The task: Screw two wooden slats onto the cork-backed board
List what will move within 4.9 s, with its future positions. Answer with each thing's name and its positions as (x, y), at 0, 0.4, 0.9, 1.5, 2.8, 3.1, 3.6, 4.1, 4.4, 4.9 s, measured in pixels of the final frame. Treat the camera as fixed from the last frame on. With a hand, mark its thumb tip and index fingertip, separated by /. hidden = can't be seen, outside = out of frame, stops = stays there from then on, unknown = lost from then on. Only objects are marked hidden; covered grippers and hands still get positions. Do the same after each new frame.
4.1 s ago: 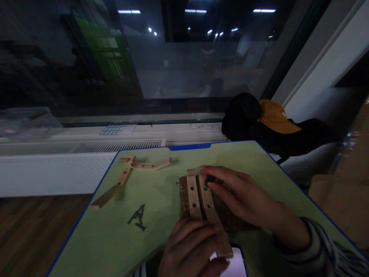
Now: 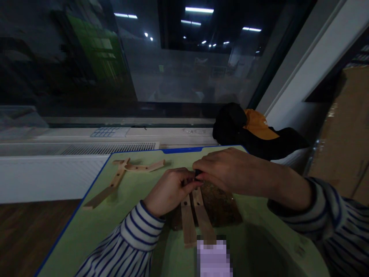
right hand: (202, 178)/(201, 178) (200, 178)/(202, 175) (204, 179)/(199, 174) (201, 180)/(200, 174) (200, 175)/(204, 176) (201, 179)/(194, 174) (200, 181)/(201, 181) (200, 179)/(187, 171) (200, 178)/(184, 171) (197, 177)/(192, 176)

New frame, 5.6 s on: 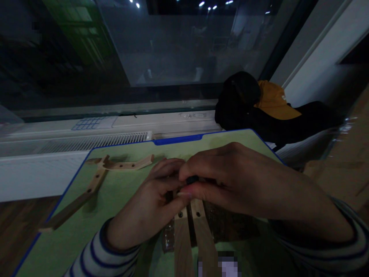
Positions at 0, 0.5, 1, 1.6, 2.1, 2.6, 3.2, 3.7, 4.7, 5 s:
left hand: (191, 192)/(196, 189) (192, 187)/(192, 189) (192, 190)/(194, 185) (189, 194)/(196, 194) (194, 189)/(196, 182) (191, 192)/(195, 190) (199, 190)/(195, 183) (194, 191)/(201, 190) stops
right hand: (185, 195)/(182, 188) (190, 185)/(171, 183) (183, 194)/(181, 185) (183, 196)/(180, 193) (186, 194)/(168, 190) (188, 198)/(185, 186) (203, 188)/(180, 179) (196, 190)/(194, 183) (188, 193)/(185, 187) (197, 196)/(178, 182)

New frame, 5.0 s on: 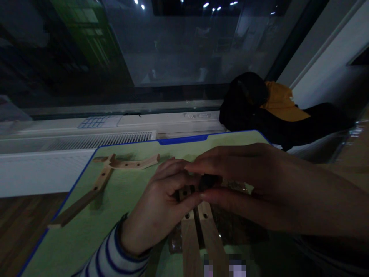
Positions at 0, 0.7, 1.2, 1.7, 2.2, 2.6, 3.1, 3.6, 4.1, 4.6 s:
small black screwdriver: (209, 182) (208, 180) (206, 179) (204, 183) (202, 182) (201, 183) (200, 185) (199, 186) (199, 188) (201, 190)
left hand: (202, 192)/(204, 187) (202, 191)/(204, 185) (198, 190)/(203, 202) (202, 193)/(205, 186) (195, 193)/(197, 209) (201, 191)/(204, 187) (198, 193)/(196, 207) (199, 189)/(204, 187) (198, 193)/(204, 188) (199, 194)/(208, 191)
right hand: (209, 197)/(189, 183) (205, 188)/(192, 186) (201, 189)/(202, 184) (202, 202)/(188, 185) (200, 194)/(198, 189) (202, 198)/(183, 187) (200, 195)/(194, 193) (211, 190)/(191, 195) (203, 198)/(196, 196) (203, 198)/(200, 196)

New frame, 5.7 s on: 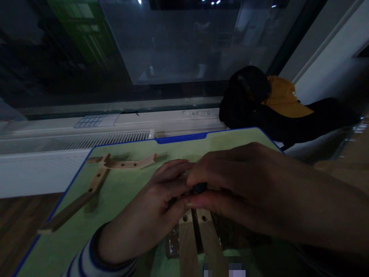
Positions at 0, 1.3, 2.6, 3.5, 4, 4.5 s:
small black screwdriver: (199, 189) (195, 190) (202, 180) (203, 186) (202, 188) (201, 190)
left hand: (196, 198)/(205, 191) (197, 194)/(201, 188) (199, 193)/(205, 186) (185, 194)/(202, 176) (183, 193)/(199, 171) (185, 188)/(188, 187)
right hand: (194, 209)/(194, 196) (204, 197)/(181, 191) (201, 192)/(194, 183) (200, 198)/(201, 195) (203, 204)/(177, 197) (197, 208)/(200, 195)

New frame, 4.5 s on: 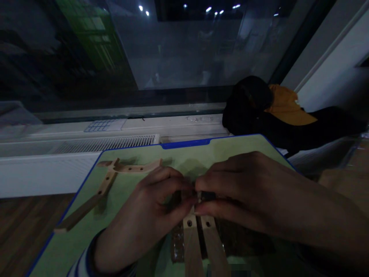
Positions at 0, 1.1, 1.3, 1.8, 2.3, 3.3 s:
left hand: (190, 193)/(193, 193) (202, 201)/(202, 211) (201, 199)/(201, 203) (203, 198)/(204, 204) (204, 202)/(201, 200) (201, 199)/(201, 200)
right hand: (202, 213)/(205, 201) (206, 207)/(202, 198) (204, 209)/(199, 199) (208, 203)/(195, 200) (206, 207)/(197, 196) (204, 204)/(197, 195)

